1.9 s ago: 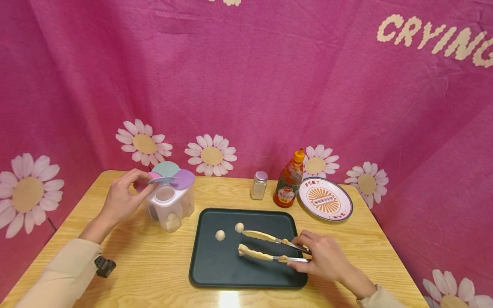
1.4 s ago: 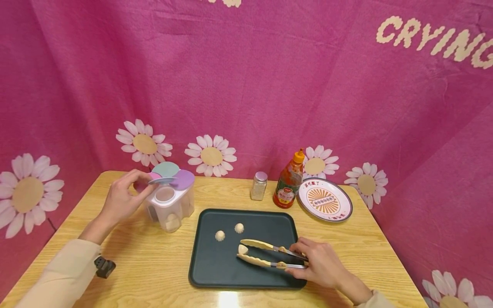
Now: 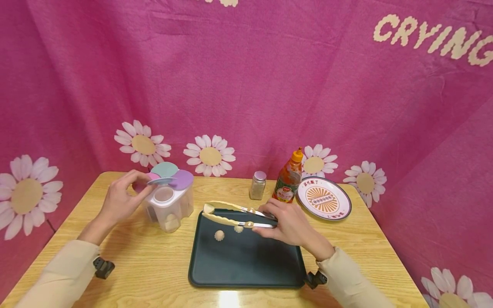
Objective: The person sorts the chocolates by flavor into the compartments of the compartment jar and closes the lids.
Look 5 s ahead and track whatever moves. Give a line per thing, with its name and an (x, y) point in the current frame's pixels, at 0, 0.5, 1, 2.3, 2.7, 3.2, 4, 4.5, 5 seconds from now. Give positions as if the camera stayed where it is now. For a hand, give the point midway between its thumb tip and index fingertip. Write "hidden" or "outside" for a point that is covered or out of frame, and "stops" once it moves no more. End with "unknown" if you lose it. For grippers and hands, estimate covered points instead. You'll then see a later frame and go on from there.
yellow-tipped metal tongs: (248, 218) (221, 204) (205, 195) (249, 210) (268, 222) (275, 232) (275, 234) (272, 227) (257, 212)
round white chocolate: (209, 208) (185, 196) (169, 189) hidden hidden hidden hidden hidden hidden
round white chocolate: (239, 228) (239, 228) (239, 228) (239, 228) (239, 228) (239, 228) (239, 226) (234, 219) (216, 202)
right hand: (259, 219) (238, 205) (224, 197) (260, 211) (277, 223) (282, 232) (283, 234) (280, 228) (267, 213)

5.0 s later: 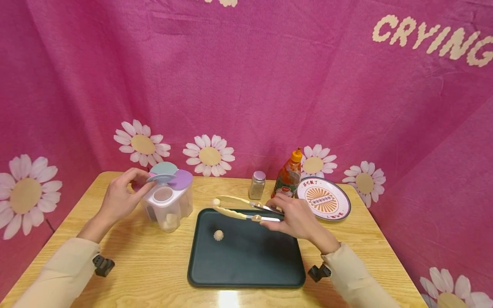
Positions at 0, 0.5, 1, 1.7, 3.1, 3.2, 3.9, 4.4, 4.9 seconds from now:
yellow-tipped metal tongs: (257, 212) (225, 198) (205, 194) (204, 194) (254, 233) (254, 234) (255, 237) (249, 223) (252, 223)
round white chocolate: (216, 202) (187, 190) (168, 189) hidden hidden hidden hidden hidden hidden
right hand: (267, 213) (243, 200) (226, 196) (225, 196) (262, 232) (262, 233) (264, 237) (259, 224) (262, 224)

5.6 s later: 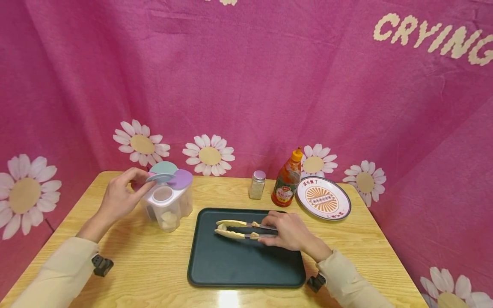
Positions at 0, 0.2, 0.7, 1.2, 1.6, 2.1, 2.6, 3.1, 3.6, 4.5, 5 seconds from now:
yellow-tipped metal tongs: (254, 230) (252, 225) (232, 205) (204, 193) (197, 191) (200, 192) (225, 199) (265, 213) (302, 227) (348, 254) (348, 257)
round white chocolate: (222, 228) (219, 221) (199, 199) (171, 189) (165, 189) hidden hidden hidden hidden hidden hidden
right hand: (263, 230) (262, 226) (247, 207) (224, 195) (218, 192) (221, 192) (242, 200) (272, 213) (309, 228) (351, 254) (356, 260)

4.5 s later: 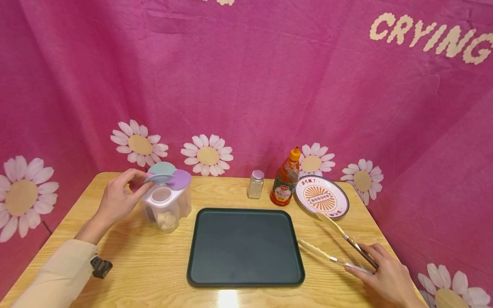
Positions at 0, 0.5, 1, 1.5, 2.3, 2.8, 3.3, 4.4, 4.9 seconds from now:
light blue flip lid of the compartment jar: (159, 179) (159, 179) (159, 179) (159, 179) (158, 180) (159, 180) (159, 181) (159, 189) (159, 193)
left hand: (159, 181) (158, 181) (158, 182) (158, 182) (158, 182) (157, 183) (156, 183) (158, 191) (159, 196)
right hand: (349, 252) (354, 258) (353, 262) (335, 236) (254, 211) (216, 199) (185, 185) (174, 191) (174, 197)

